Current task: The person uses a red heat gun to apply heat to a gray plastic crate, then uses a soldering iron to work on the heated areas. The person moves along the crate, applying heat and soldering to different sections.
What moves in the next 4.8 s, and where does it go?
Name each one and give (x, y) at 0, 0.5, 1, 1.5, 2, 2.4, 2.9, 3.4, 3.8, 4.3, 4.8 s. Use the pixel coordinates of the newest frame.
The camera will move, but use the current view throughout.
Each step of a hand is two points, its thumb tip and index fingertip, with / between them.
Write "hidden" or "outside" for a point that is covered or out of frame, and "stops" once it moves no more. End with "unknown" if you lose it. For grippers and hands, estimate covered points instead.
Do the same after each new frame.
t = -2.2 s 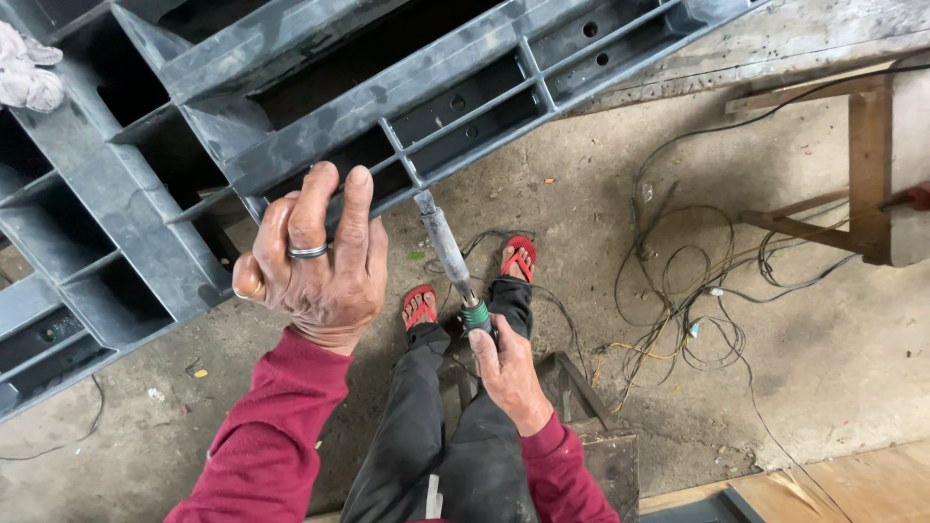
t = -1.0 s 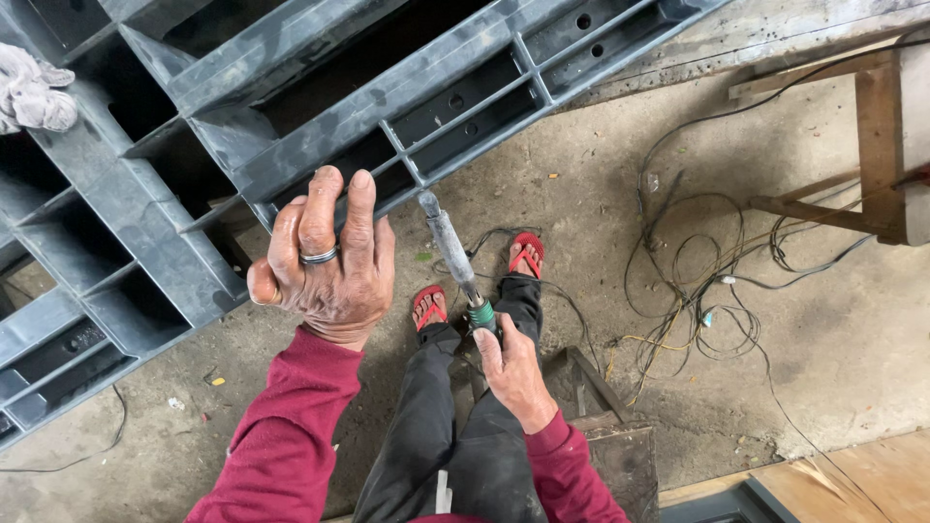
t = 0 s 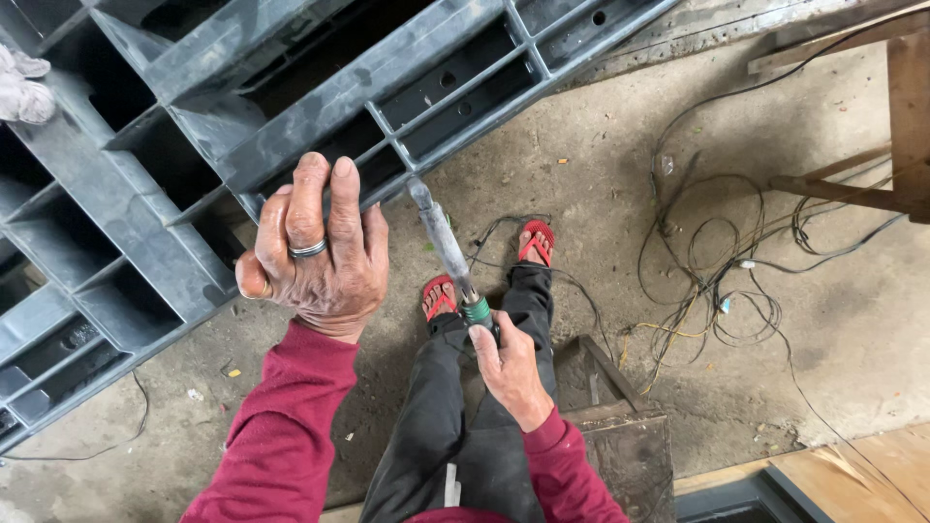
soldering iron with green and black handle: (459, 272) (473, 266) (474, 244) (452, 242) (465, 215) (451, 217) (448, 226) (452, 241) (455, 250) (458, 253) (450, 229)
left hand: (348, 208)/(342, 161) (337, 208)/(342, 160) (335, 228)/(315, 164) (269, 147)/(256, 101) (271, 145)/(260, 90) (274, 141)/(259, 87) (276, 136)/(264, 84) (277, 134)/(268, 78) stops
right hand: (474, 328)/(479, 320) (492, 335)/(508, 302) (517, 313)/(523, 249) (491, 297)/(496, 235) (499, 279)/(509, 214) (481, 287)/(496, 216) (479, 293)/(491, 226) (484, 310)/(500, 242) (488, 318)/(502, 249) (488, 318)/(500, 251) (479, 295)/(497, 227)

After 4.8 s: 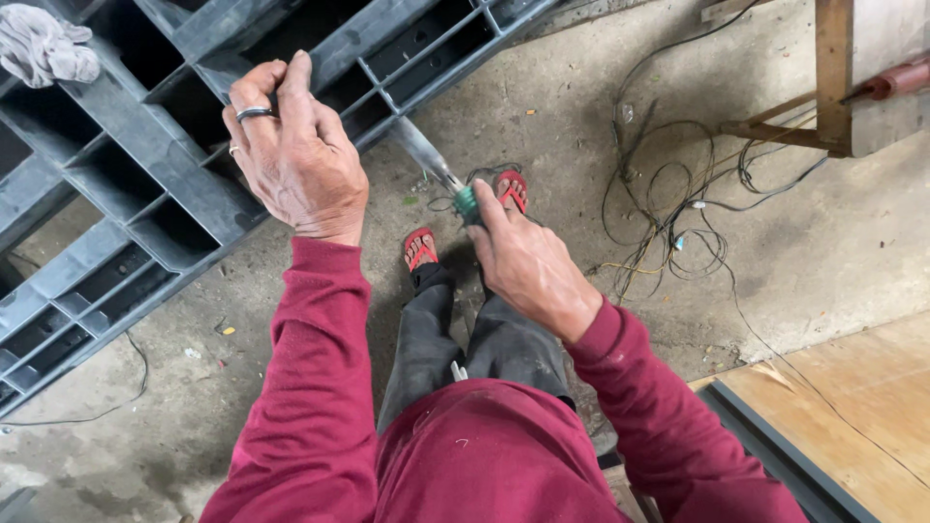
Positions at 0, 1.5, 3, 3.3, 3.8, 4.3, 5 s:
soldering iron with green and black handle: (449, 182) (447, 192) (423, 204) (399, 221) (403, 221) (387, 220) (375, 236)
left hand: (306, 104)/(303, 57) (303, 91)/(294, 44) (323, 86)/(323, 28) (349, 82)/(322, 17) (351, 89)/(333, 26) (359, 90)/(351, 26) (362, 92)/(355, 29)
right hand: (477, 235)/(487, 178) (464, 252)/(481, 200) (430, 270)/(452, 219) (395, 289)/(428, 242) (391, 287)/(425, 248) (375, 284)/(401, 248) (365, 298)/(387, 262)

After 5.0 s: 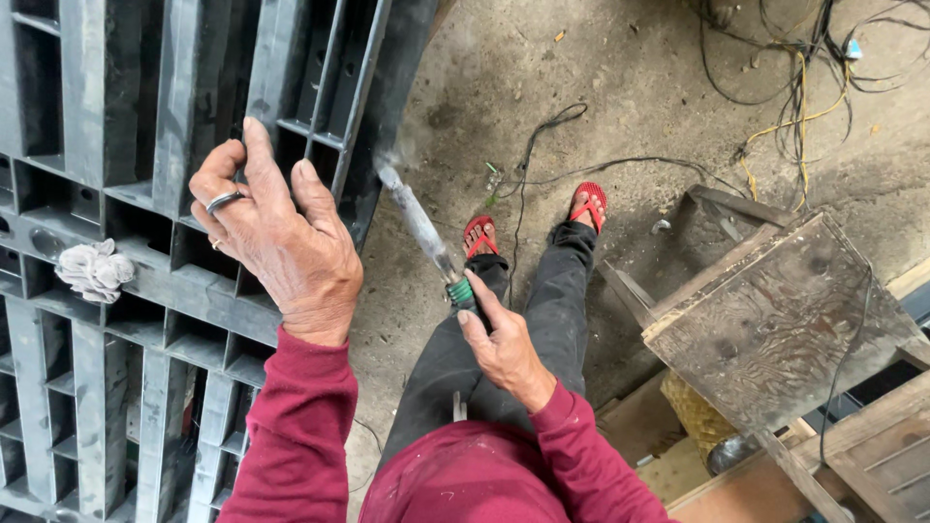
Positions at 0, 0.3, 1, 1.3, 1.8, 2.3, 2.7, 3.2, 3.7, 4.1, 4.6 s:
right hand: (462, 317)/(467, 273) (461, 310)/(467, 265) (459, 304)/(466, 258) (459, 302)/(466, 259) (459, 301)/(465, 261) (495, 298)/(465, 305) (497, 289)/(460, 288) (501, 287)/(465, 278) (478, 307)/(475, 271) (480, 299)/(477, 263) (489, 306)/(484, 261)

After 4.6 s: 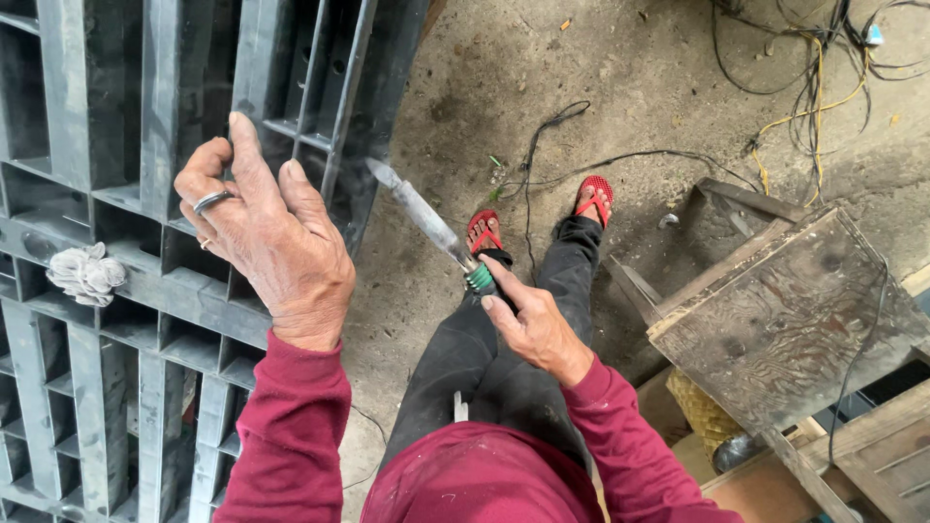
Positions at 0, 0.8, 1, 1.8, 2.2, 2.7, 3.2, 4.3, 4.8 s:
soldering iron with green and black handle: (453, 247) (451, 235) (448, 233) (447, 249) (451, 244) (456, 225) (449, 240) (443, 226) (374, 209)
left hand: (290, 172)/(236, 126) (289, 170)/(236, 122) (289, 169)/(235, 121) (288, 173)/(236, 125) (289, 171)/(236, 124) (287, 172)/(231, 127) (288, 172)/(231, 127) (239, 174)/(191, 146) (225, 170)/(186, 147)
right hand: (488, 303)/(483, 257) (481, 288)/(483, 240) (473, 287)/(475, 241) (471, 305)/(472, 262) (476, 297)/(478, 254) (478, 284)/(483, 240) (476, 296)/(476, 250) (497, 293)/(476, 225) (437, 261)/(400, 191)

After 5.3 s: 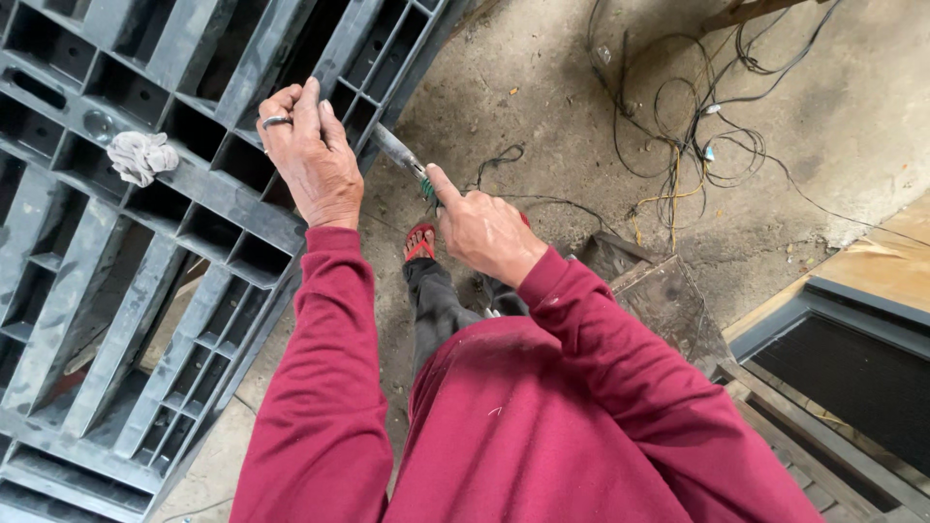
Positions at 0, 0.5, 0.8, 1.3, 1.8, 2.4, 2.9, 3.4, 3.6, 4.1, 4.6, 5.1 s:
soldering iron with green and black handle: (417, 169) (424, 164) (426, 164) (417, 167) (410, 167) (418, 175) (427, 167) (420, 179) (420, 184) (424, 175) (415, 173) (435, 173)
right hand: (444, 214)/(438, 161) (448, 211)/(447, 157) (452, 207)/(449, 155) (443, 211)/(439, 159) (434, 211)/(430, 157) (445, 218)/(441, 165) (454, 215)/(450, 161) (450, 221)/(443, 171) (447, 224)/(442, 172) (453, 217)/(448, 166) (442, 217)/(437, 162) (464, 223)/(460, 168)

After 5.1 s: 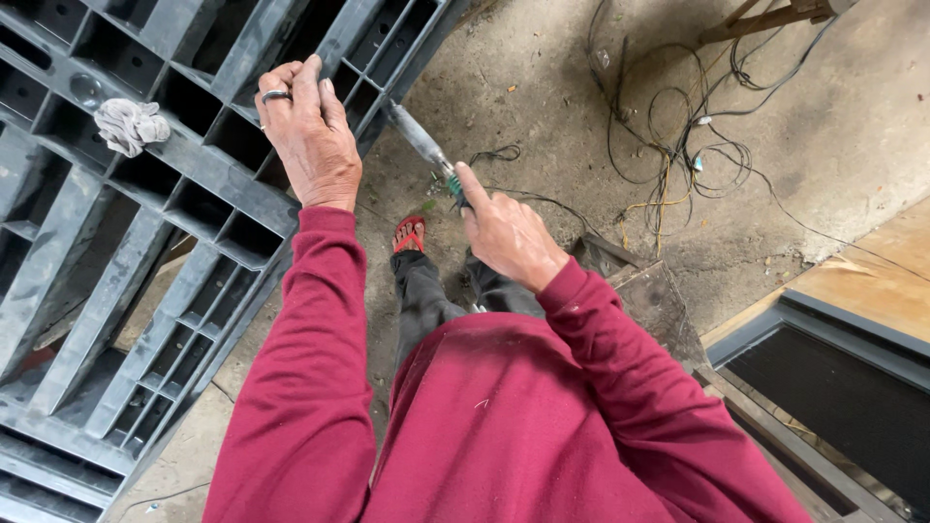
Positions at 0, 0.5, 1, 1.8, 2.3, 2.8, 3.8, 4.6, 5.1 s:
soldering iron with green and black handle: (442, 163) (438, 165) (455, 165) (438, 158) (443, 146) (477, 161) (573, 153) (560, 148) (568, 153)
crumpled light gray rag: (131, 125) (131, 125) (131, 125) (131, 125) (119, 126) (148, 210) hidden hidden hidden
left hand: (327, 85)/(315, 60) (327, 87)/(315, 64) (331, 91)/(318, 69) (333, 92)/(320, 76) (209, 128)/(161, 101) (159, 204)/(128, 197) (421, 173)/(416, 173) (434, 188)/(420, 177) (424, 155)/(413, 154)
right hand: (468, 216)/(467, 160) (470, 207)/(462, 152) (486, 208)/(476, 155) (472, 197)/(463, 146) (483, 185)/(466, 136) (524, 191)/(497, 150) (622, 176)/(598, 140) (608, 165)/(585, 134) (613, 168)/(591, 137)

